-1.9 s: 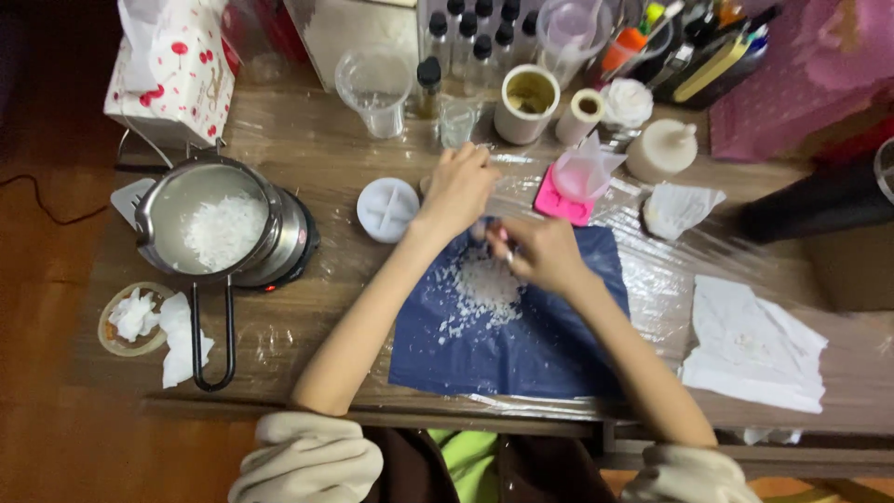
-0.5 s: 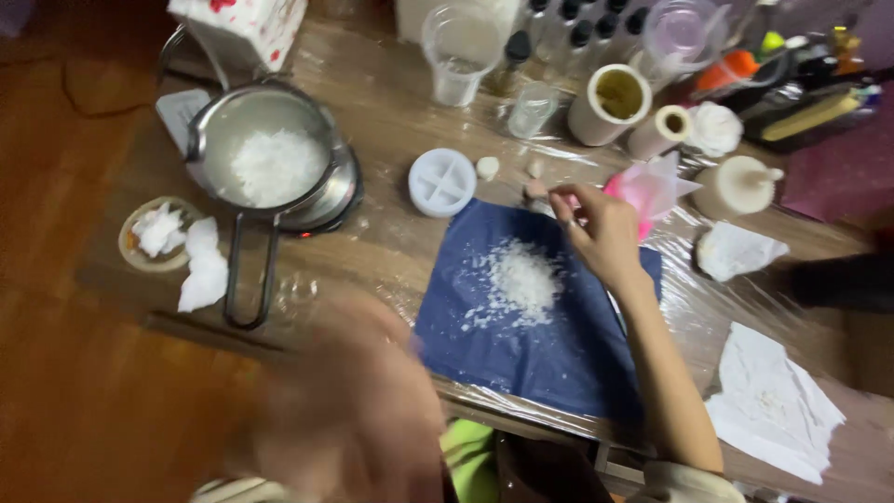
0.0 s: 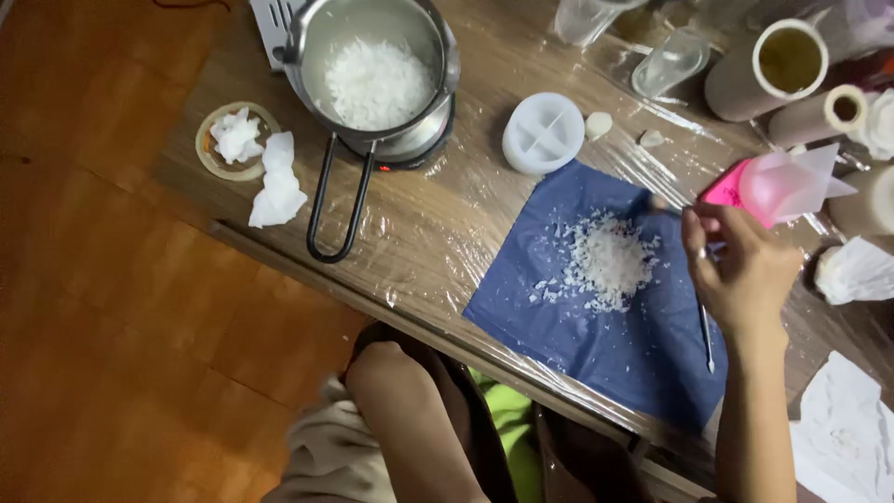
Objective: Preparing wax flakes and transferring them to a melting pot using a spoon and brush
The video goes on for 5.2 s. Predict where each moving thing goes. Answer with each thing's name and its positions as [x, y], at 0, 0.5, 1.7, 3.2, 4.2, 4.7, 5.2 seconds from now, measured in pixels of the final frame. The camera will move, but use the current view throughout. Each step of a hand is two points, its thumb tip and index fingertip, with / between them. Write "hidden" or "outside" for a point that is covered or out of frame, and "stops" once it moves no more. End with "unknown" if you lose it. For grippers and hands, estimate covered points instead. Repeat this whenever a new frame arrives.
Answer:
small brush with pink handle: [687, 212] [722, 240] [639, 374] [569, 289] [553, 262] [581, 268] [708, 201]
right hand: [699, 213]/[699, 227] [733, 250]/[723, 254] [632, 371]/[636, 378] [564, 310]/[572, 319] [540, 265]/[544, 274] [571, 270]/[569, 271] [714, 213]/[711, 206]

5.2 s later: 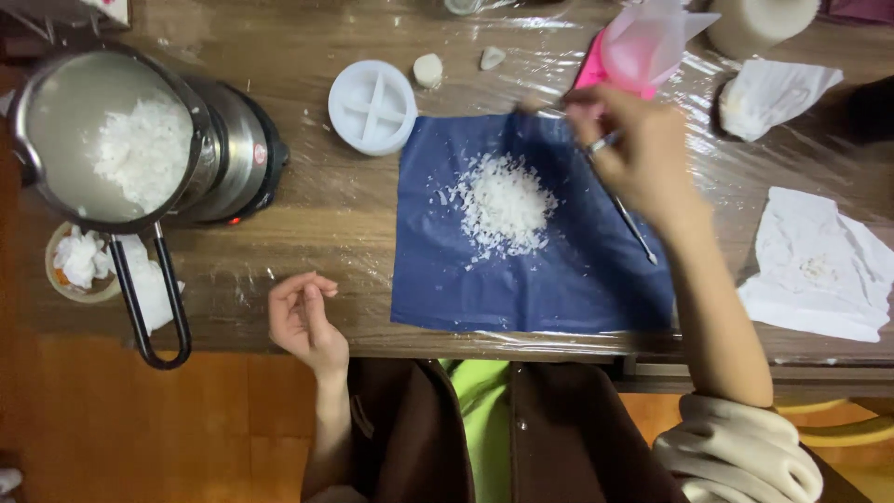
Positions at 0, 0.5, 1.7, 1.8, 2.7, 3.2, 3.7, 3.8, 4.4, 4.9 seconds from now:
small brush with pink handle: [562, 108] [584, 168] [657, 152] [686, 149] [631, 212] [683, 202] [674, 214] [625, 237] [669, 277] [672, 256]
thin double-ended metal tool: [622, 212] [622, 212] [622, 212] [622, 212] [582, 159] [522, 112] [623, 163] [652, 173] [642, 194] [636, 193]
left hand: [308, 286]/[312, 279] [317, 283]/[321, 276] [592, 299]/[612, 275] [619, 269]/[637, 258] [602, 155]/[615, 161] [523, 111]/[522, 92] [642, 163]/[668, 162] [663, 169]/[688, 168] [671, 205]/[688, 206] [465, 242]/[484, 237]
right hand: [571, 118]/[568, 110] [593, 159]/[591, 156] [658, 154]/[656, 152] [691, 143]/[688, 152] [645, 200]/[647, 204] [688, 194]/[680, 200] [659, 230]/[660, 229] [624, 250]/[623, 251] [673, 282]/[665, 278] [665, 254]/[661, 258]

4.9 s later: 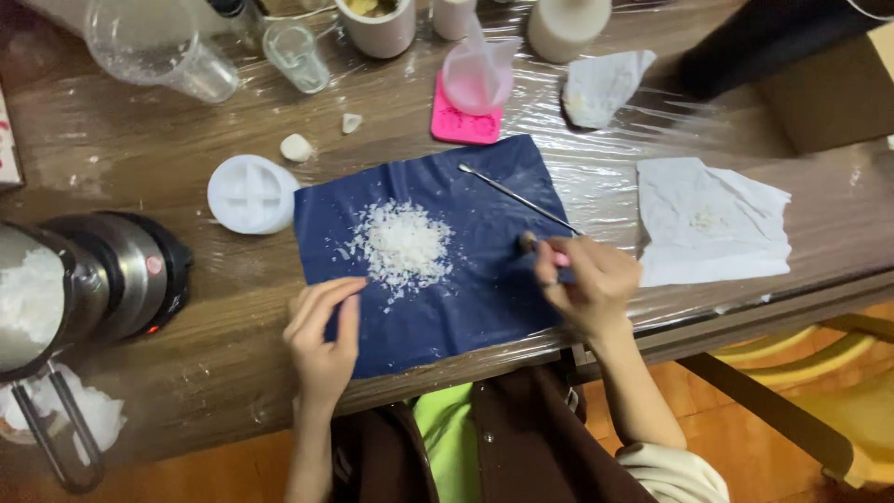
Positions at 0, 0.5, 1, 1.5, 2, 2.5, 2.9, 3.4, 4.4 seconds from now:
small brush with pink handle: [545, 251] [486, 272] [443, 266] [446, 282] [449, 296] [394, 344] [401, 320] [407, 318] [380, 242]
round white silicone mold: [251, 194] [251, 194] [251, 194] [251, 194] [251, 194] [251, 194] [227, 180] [211, 172] [221, 172]
left hand: [354, 292]/[370, 282] [299, 320]/[307, 310] [298, 326]/[307, 315] [285, 312]/[287, 303] [292, 258]/[285, 264] [322, 243]/[307, 250] [245, 209]/[223, 189] [223, 201]/[218, 191] [296, 326]/[299, 318]
right hand: [537, 252]/[538, 256] [475, 270]/[474, 263] [438, 272]/[450, 267] [432, 283]/[448, 280] [442, 300]/[451, 297] [392, 347]/[403, 341] [408, 333]/[410, 330] [413, 328]/[414, 322] [375, 237]/[380, 236]

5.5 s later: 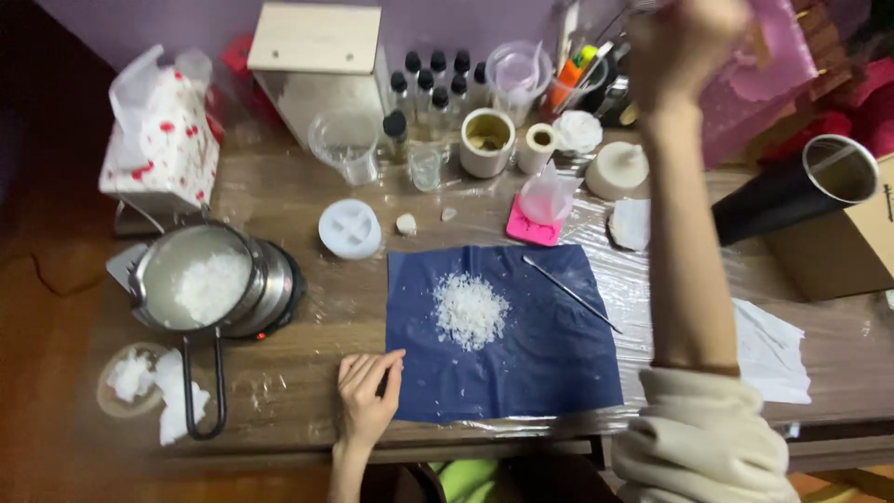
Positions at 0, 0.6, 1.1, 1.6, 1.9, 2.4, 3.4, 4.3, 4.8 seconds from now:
small brush with pink handle: hidden [496, 318] [534, 281] [480, 303] [477, 304] [471, 302] [477, 297] [470, 302] [456, 299]
metal spoon: hidden [408, 353] [377, 342] [412, 329] [411, 332] [395, 332] [400, 327] [383, 337] [362, 336]
left hand: [397, 361]/[406, 356] [373, 380]/[398, 371] [359, 346]/[381, 358] [397, 329]/[415, 342] [391, 331]/[410, 344] [372, 329]/[393, 342] [374, 323]/[394, 338] [352, 332]/[377, 345] [326, 328]/[356, 338]
right hand: [659, 17]/[660, 30] [478, 309]/[482, 324] [530, 275]/[532, 277] [467, 300]/[466, 306] [466, 298]/[467, 307] [465, 297]/[470, 306] [465, 293]/[473, 302] [459, 295]/[468, 306] [442, 285]/[457, 303]

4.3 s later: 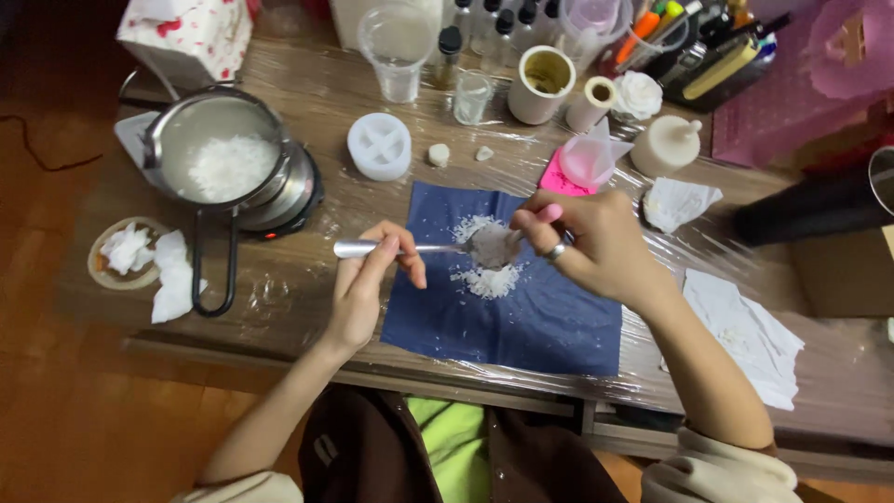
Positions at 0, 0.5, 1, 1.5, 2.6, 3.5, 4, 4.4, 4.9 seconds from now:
small brush with pink handle: [528, 226] [528, 212] [437, 156] [177, 104] [212, 124] [218, 152] [206, 153] [249, 124] [520, 193]
metal spoon: [423, 249] [411, 237] [310, 213] [107, 170] [101, 171] [114, 167] [70, 166] [53, 172] [378, 249]
left hand: [393, 236]/[414, 257] [376, 219]/[403, 239] [263, 199]/[295, 218] [47, 158]/[88, 173] [84, 168]/[123, 183] [100, 168]/[138, 188] [41, 169]/[93, 186] [17, 182]/[75, 194] [359, 257]/[378, 269]
right hand: [519, 216]/[523, 232] [518, 192]/[525, 219] [414, 115]/[428, 157] [125, 66]/[187, 109] [192, 120]/[201, 113] [214, 156]/[218, 152] [198, 161]/[198, 153] [244, 107]/[246, 110] [517, 189]/[519, 179]

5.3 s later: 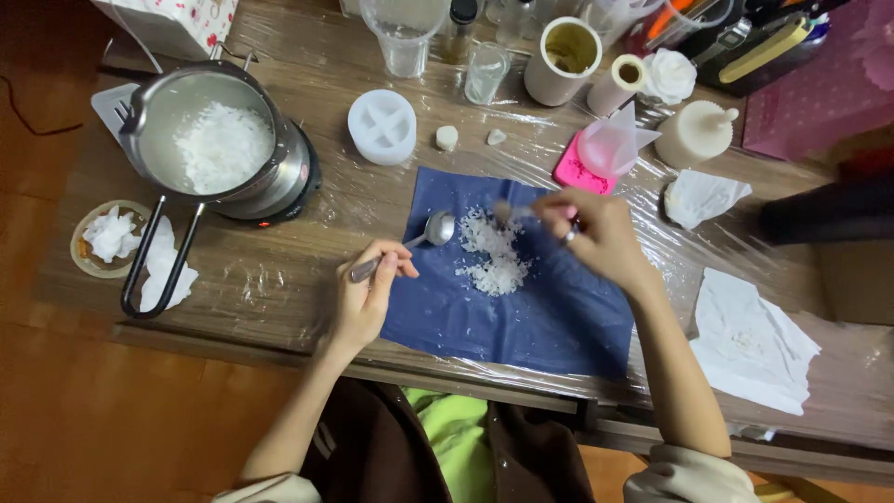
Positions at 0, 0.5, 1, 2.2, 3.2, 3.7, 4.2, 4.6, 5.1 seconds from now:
small brush with pink handle: [531, 211] [542, 230] [526, 243] [500, 241] [487, 252] [357, 186] [122, 98] [112, 104] [154, 130]
metal spoon: [405, 246] [415, 249] [403, 256] [420, 253] [382, 263] [250, 239] [70, 175] [60, 172] [72, 160]
left hand: [392, 251]/[410, 263] [400, 251]/[416, 265] [392, 253]/[406, 271] [396, 244]/[413, 261] [341, 252]/[371, 267] [180, 240]/[223, 249] outside/[49, 180] [8, 163]/[68, 179] [38, 156]/[97, 175]
right hand: [536, 213]/[531, 205] [541, 229]/[538, 224] [519, 241]/[528, 245] [490, 233]/[494, 240] [472, 236]/[487, 246] [312, 153]/[369, 189] [55, 55]/[158, 81] [63, 81]/[111, 95] [146, 138]/[171, 132]

